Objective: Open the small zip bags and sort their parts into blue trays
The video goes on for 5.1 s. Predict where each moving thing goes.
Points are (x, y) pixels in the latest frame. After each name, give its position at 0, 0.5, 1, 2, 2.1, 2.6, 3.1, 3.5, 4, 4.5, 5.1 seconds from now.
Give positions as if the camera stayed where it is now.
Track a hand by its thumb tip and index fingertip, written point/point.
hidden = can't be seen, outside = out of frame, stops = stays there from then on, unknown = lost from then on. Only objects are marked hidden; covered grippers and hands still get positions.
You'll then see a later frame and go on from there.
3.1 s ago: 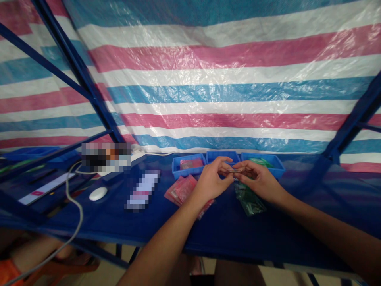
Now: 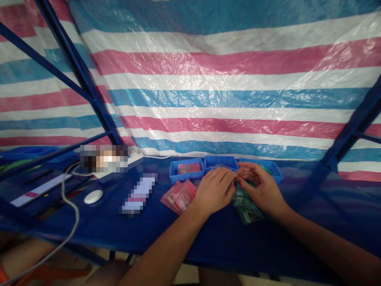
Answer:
small clear bluish zip bag: (236, 175) (231, 172) (229, 173) (221, 169) (221, 169) hidden hidden hidden hidden hidden hidden
green zip bag of parts: (250, 214) (250, 214) (250, 214) (248, 206) (245, 205) (232, 178) (234, 175) (233, 176) (237, 171) (228, 171) (235, 170)
left hand: (234, 184)/(238, 180) (230, 181)/(234, 176) (225, 180)/(228, 174) (245, 215)/(247, 205) (244, 214)/(247, 203) (233, 186)/(237, 170) (233, 181)/(231, 170) (233, 183)/(232, 173) (235, 182)/(232, 165) (231, 177)/(231, 171) (240, 189)/(239, 176)
right hand: (238, 179)/(240, 166) (239, 176)/(238, 169) (235, 180)/(234, 175) (241, 176)/(236, 167) (242, 176)/(237, 168) (237, 181)/(234, 169) (237, 183)/(237, 175) (236, 185)/(236, 178) (239, 178)/(243, 173) (241, 179)/(237, 178) (238, 180)/(240, 174)

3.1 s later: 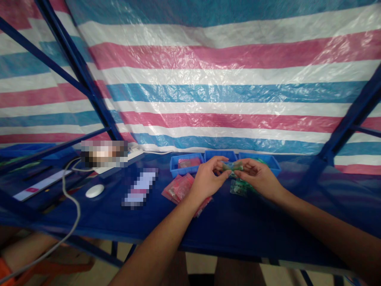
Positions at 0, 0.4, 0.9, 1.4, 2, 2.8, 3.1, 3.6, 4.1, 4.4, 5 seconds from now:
green zip bag of parts: (233, 167) (232, 168) (236, 162) (227, 163) (234, 162) (238, 162) (233, 165) (231, 168) (237, 164) (241, 163) (229, 166)
left hand: (232, 173)/(230, 162) (231, 174)/(231, 165) (234, 173)/(231, 157) (230, 168)/(230, 163) (239, 180)/(237, 167) (231, 171)/(231, 160) (239, 179)/(238, 166) (233, 174)/(235, 165) (240, 180)/(236, 159) (244, 188)/(243, 163) (232, 169)/(228, 156)
right hand: (236, 173)/(235, 167) (235, 175)/(235, 170) (238, 169)/(242, 165) (239, 170)/(236, 170) (237, 170)/(238, 166) (239, 168)/(242, 165) (238, 170)/(237, 167) (238, 169)/(238, 163) (241, 164)/(248, 163) (241, 164)/(246, 164) (236, 170)/(238, 167)

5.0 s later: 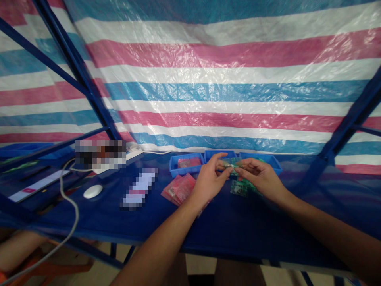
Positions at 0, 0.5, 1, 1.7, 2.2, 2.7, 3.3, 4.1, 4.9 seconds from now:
green zip bag of parts: (230, 166) (232, 164) (228, 164) (259, 141) (246, 149) (253, 163) hidden hidden hidden
small clear bluish zip bag: hidden hidden hidden hidden (221, 172) (221, 167) (231, 169) (234, 181) (235, 166)
left hand: (233, 170)/(229, 155) (238, 174)/(238, 166) (229, 170)/(227, 156) (219, 185)/(220, 176) (220, 169)/(225, 168) (220, 165)/(222, 158) (229, 176)/(230, 165) (231, 181)/(235, 171) (238, 179)/(238, 172)
right hand: (237, 171)/(239, 167) (240, 167)/(237, 168) (238, 167)/(235, 162) (267, 145)/(262, 138) (250, 151)/(246, 149) (245, 165)/(245, 162) (232, 175)/(234, 172) (236, 181)/(235, 176) (241, 169)/(240, 166)

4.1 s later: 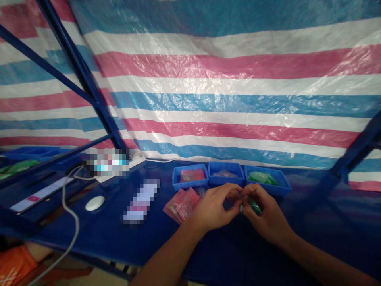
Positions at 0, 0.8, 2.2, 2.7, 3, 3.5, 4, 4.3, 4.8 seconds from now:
small clear bluish zip bag: (242, 204) (244, 189) (229, 180) hidden hidden hidden hidden hidden hidden
green zip bag of parts: (247, 211) (247, 211) (242, 209) (241, 198) (240, 193) (238, 193) (244, 196) (241, 195) (242, 198)
left hand: (239, 204)/(243, 193) (247, 205)/(247, 196) (223, 188)/(225, 188) (238, 204)/(241, 186) (239, 201)/(242, 189) (240, 201)/(242, 189) (241, 204)/(251, 197) (242, 200)/(245, 194) (246, 209)/(250, 195)
right hand: (244, 204)/(243, 199) (250, 193)/(248, 187) (249, 226)/(234, 218) (243, 197)/(237, 192) (245, 200)/(243, 188) (244, 201)/(243, 191) (248, 195)/(243, 180) (245, 200)/(241, 194) (249, 196)/(245, 180)

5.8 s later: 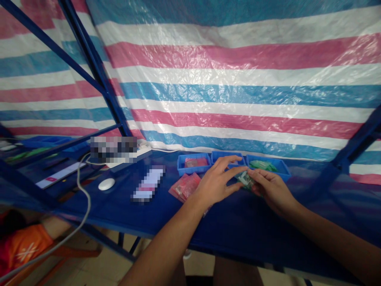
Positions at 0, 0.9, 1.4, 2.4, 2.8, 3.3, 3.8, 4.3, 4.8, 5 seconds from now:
green zip bag of parts: (245, 179) (255, 164) (256, 163) hidden hidden hidden hidden hidden hidden hidden
green zip bag of parts: hidden (260, 190) (260, 190) (238, 176) (239, 173) (244, 176) (242, 175) (241, 173) (236, 175) (239, 182)
left hand: (242, 184)/(250, 170) (242, 187)/(242, 176) (242, 196)/(244, 190) (237, 178)/(240, 170) (239, 181)/(243, 166) (240, 181)/(242, 179) (239, 178)/(242, 165) (238, 180)/(241, 166) (240, 176)/(236, 165) (239, 174)/(239, 172)
right hand: (249, 172)/(250, 181) (258, 168)/(250, 162) (258, 178)/(251, 170) (239, 180)/(239, 175) (241, 179)/(243, 172) (247, 174)/(241, 176) (241, 181)/(242, 185) (242, 178)/(243, 180) (240, 189)/(237, 185) (242, 187)/(238, 183)

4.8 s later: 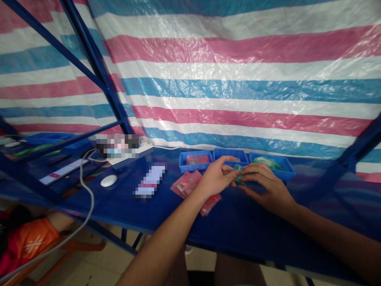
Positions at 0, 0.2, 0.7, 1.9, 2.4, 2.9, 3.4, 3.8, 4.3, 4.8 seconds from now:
green zip bag of parts: (239, 172) (242, 179) (249, 171) (261, 162) (265, 162) stops
green zip bag of parts: hidden hidden hidden hidden (232, 182) (244, 172) (246, 172) (246, 172) (248, 176) (243, 167)
left hand: (243, 174)/(239, 162) (242, 172)/(242, 169) (243, 184)/(253, 170) (244, 192)/(245, 180) (232, 182)/(240, 181) (243, 173)/(243, 161) (246, 183)/(249, 166) (242, 174)/(245, 171) (249, 189)/(255, 172) (241, 172)/(243, 168)
right hand: (243, 187)/(240, 182) (246, 185)/(241, 180) (250, 172)/(251, 163) (265, 160)/(264, 159) (249, 178)/(245, 170) (249, 175)/(251, 170) (250, 173)/(250, 164) (252, 171)/(252, 183) (251, 171)/(258, 182) (259, 164)/(250, 174)

